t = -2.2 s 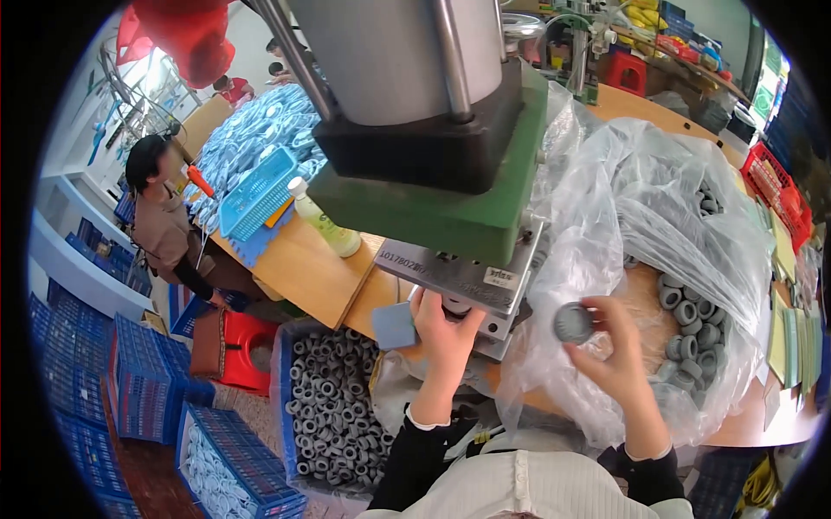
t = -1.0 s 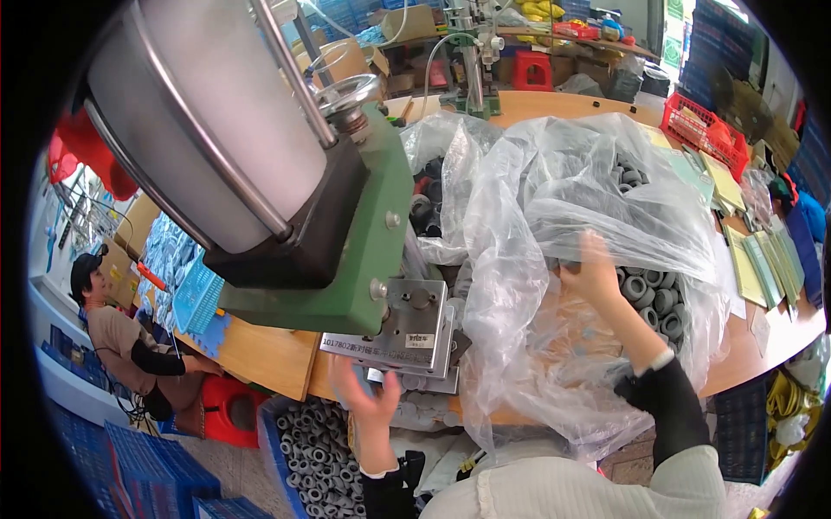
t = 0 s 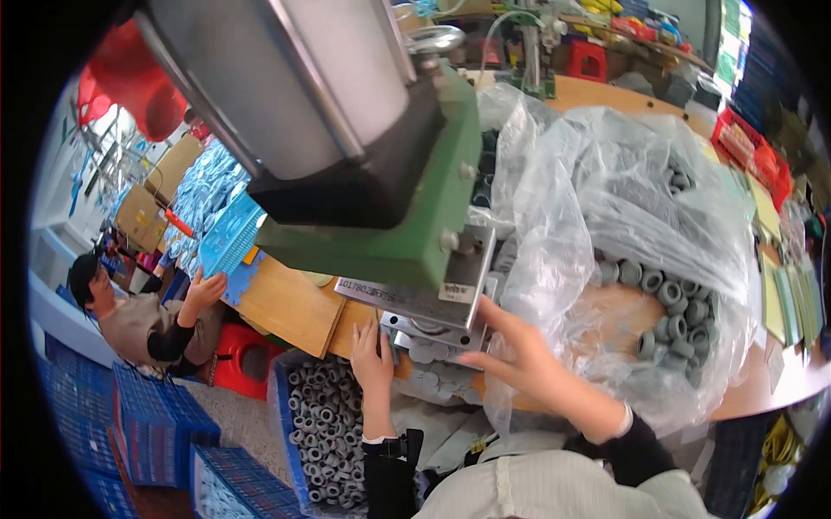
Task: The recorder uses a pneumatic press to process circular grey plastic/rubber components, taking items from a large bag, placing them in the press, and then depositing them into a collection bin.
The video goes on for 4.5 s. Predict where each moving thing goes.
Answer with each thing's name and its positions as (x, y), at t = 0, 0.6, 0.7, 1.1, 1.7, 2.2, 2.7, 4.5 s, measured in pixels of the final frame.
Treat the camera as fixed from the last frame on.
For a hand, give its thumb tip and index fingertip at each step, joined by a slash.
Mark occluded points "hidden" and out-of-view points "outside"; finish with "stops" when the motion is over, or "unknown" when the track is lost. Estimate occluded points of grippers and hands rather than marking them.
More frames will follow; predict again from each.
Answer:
grey plastic ring: hidden (661, 350) (655, 343) (533, 321) (445, 323) (449, 318) (453, 313) hidden
left hand: (379, 341)/(366, 325) (438, 322)/(409, 300) (470, 309)/(437, 283) (448, 325)/(417, 312) (385, 338)/(371, 323) (413, 336)/(391, 317) (473, 298)/(450, 285) (392, 331)/(388, 317)
right hand: (478, 355)/(483, 302) (658, 370)/(663, 340) (651, 360)/(660, 330) (523, 356)/(540, 304) (470, 345)/(479, 310) (638, 278)/(639, 270) (615, 317)/(627, 305) (471, 350)/(480, 311)

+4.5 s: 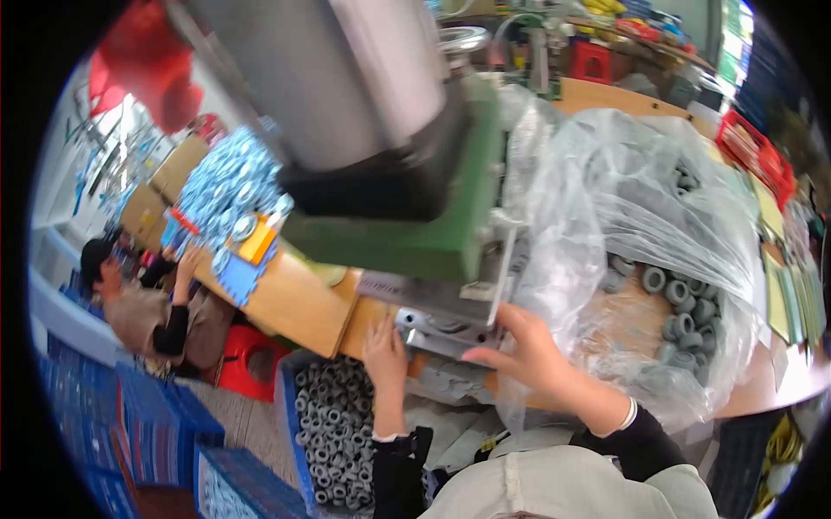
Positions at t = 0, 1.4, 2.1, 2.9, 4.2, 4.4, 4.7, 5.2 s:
grey plastic ring: hidden hidden (467, 305) (344, 371) hidden hidden hidden hidden
grey plastic ring: hidden hidden hidden hidden hidden (430, 329) (324, 402) hidden
grey plastic ring: hidden hidden hidden hidden (596, 322) (500, 330) hidden hidden
left hand: (395, 333)/(390, 319) (338, 379)/(306, 386) (413, 325)/(390, 309) (355, 353)/(327, 356) (457, 300)/(427, 284) (445, 314)/(418, 302) (328, 386)/(296, 398) (388, 344)/(389, 329)
right hand: (477, 347)/(484, 308) (451, 325)/(452, 299) (638, 288)/(648, 264) (479, 334)/(480, 305) (587, 343)/(599, 301) (512, 353)/(513, 308) (455, 324)/(452, 305) (590, 290)/(587, 284)

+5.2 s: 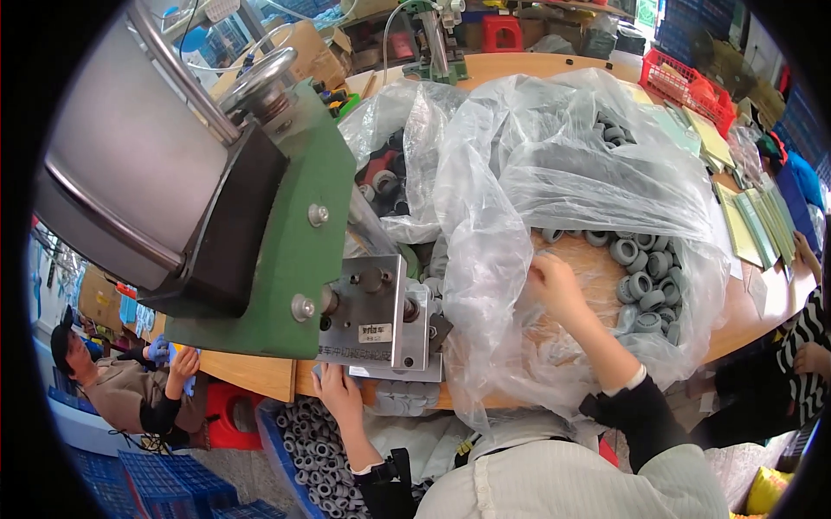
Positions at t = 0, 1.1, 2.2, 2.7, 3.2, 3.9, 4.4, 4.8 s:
grey plastic ring: (540, 268) (540, 268) (525, 307) hidden hidden hidden hidden (308, 440)
grey plastic ring: hidden hidden hidden hidden hidden (509, 294) (538, 287) hidden
left hand: (343, 374)/(341, 358) (307, 432)/(279, 449) (382, 325)/(346, 312) (305, 438)/(283, 455) (344, 369)/(336, 355) (358, 352)/(321, 342) (380, 320)/(353, 312) (317, 424)/(292, 437)
right hand: (530, 273)/(526, 266) (386, 367)/(381, 337) (524, 331)/(531, 285) (378, 361)/(369, 338) (538, 304)/(538, 289) (509, 308)/(512, 276) (528, 314)/(547, 273) (390, 360)/(387, 330)

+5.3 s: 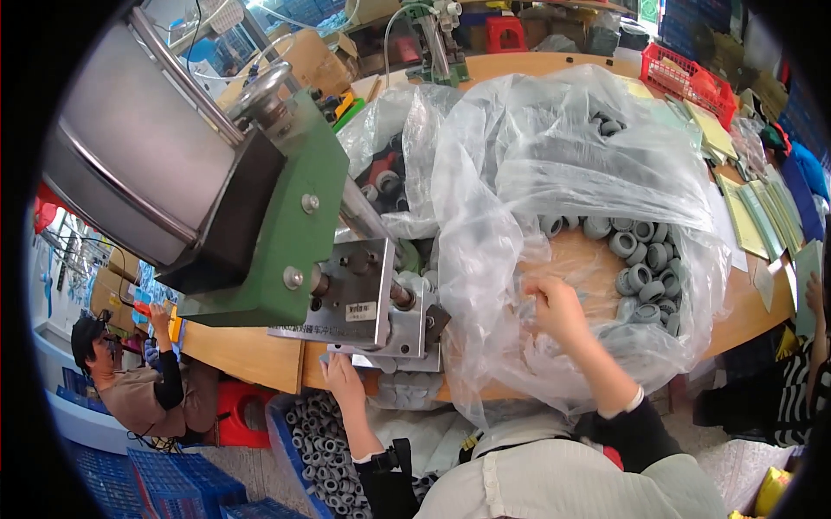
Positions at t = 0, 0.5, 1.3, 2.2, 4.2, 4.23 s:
grey plastic ring: hidden hidden (411, 334) (377, 331) stops
left hand: (342, 355)/(345, 349) (338, 354)/(332, 339) (359, 384)/(333, 388) (355, 361)/(347, 345) (387, 361)/(355, 354) (384, 340)/(348, 333)
right hand: (527, 301)/(521, 281) (502, 287)/(490, 265) (424, 352)/(415, 305) (506, 312)/(497, 290) (510, 340)/(516, 287) (504, 341)/(509, 286)

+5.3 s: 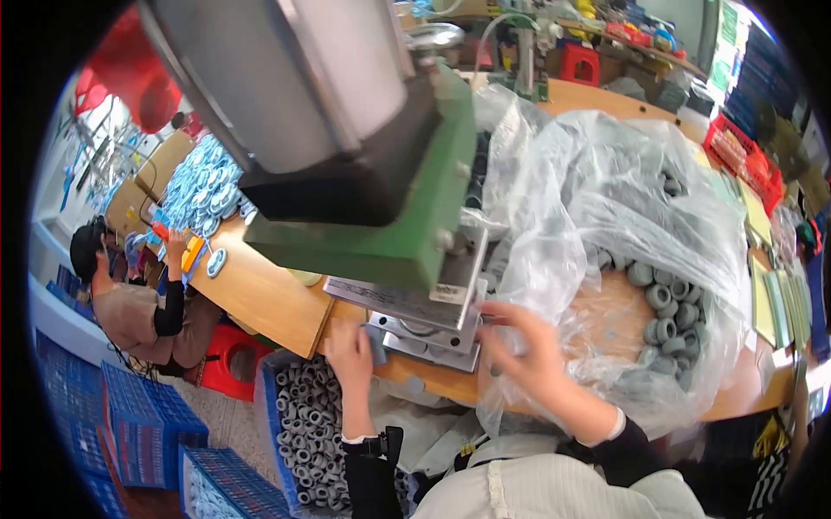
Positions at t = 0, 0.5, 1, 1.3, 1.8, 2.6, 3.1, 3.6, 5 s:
grey plastic ring: hidden hidden (632, 298) (631, 324) (620, 318) (616, 321) (609, 319) (605, 320) hidden
left hand: (355, 338)/(346, 326) (390, 331)/(376, 315) (463, 295)/(445, 273) (462, 300)/(451, 289) (461, 298)/(451, 287) (459, 298)/(450, 282) (462, 299)/(452, 287) (462, 301)/(452, 288) (367, 336)/(364, 325)
right hand: (491, 333)/(492, 308) (599, 276)/(612, 246) (628, 288)/(627, 274) (625, 332)/(630, 310) (612, 326)/(622, 299) (606, 329)/(617, 304) (601, 329)/(612, 304) (597, 330)/(607, 306) (530, 329)/(534, 310)

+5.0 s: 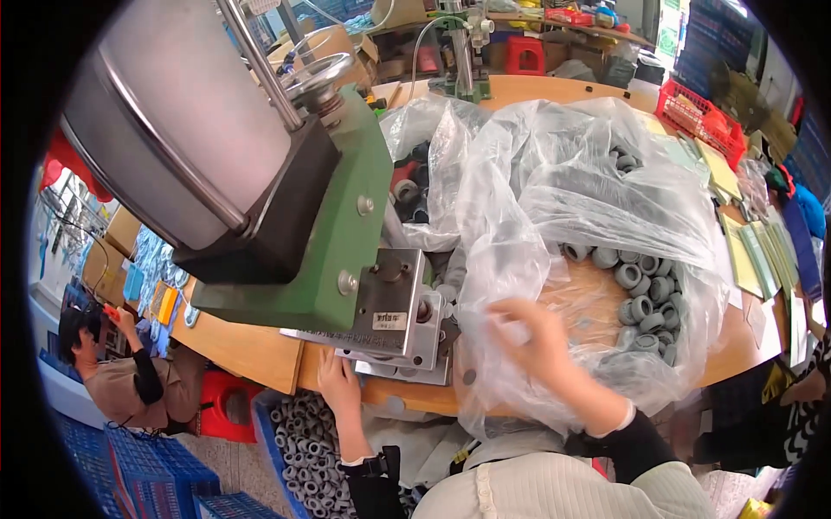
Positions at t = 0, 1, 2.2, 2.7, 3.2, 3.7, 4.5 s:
grey plastic ring: hidden (538, 322) hidden (375, 360) hidden hidden hidden
grey plastic ring: hidden hidden (604, 268) (473, 326) hidden hidden (429, 304)
left hand: (345, 357)/(340, 346) (407, 352)/(381, 345) (371, 358)/(343, 342) (390, 350)/(361, 343) (334, 375)/(312, 369) (341, 352)/(333, 344) (358, 338)/(338, 321)
right hand: (494, 326)/(495, 307) (541, 351)/(546, 300) (603, 289)/(615, 261) (466, 359)/(461, 313) (394, 346)/(395, 321) (559, 346)/(574, 307) (669, 319)/(674, 294)

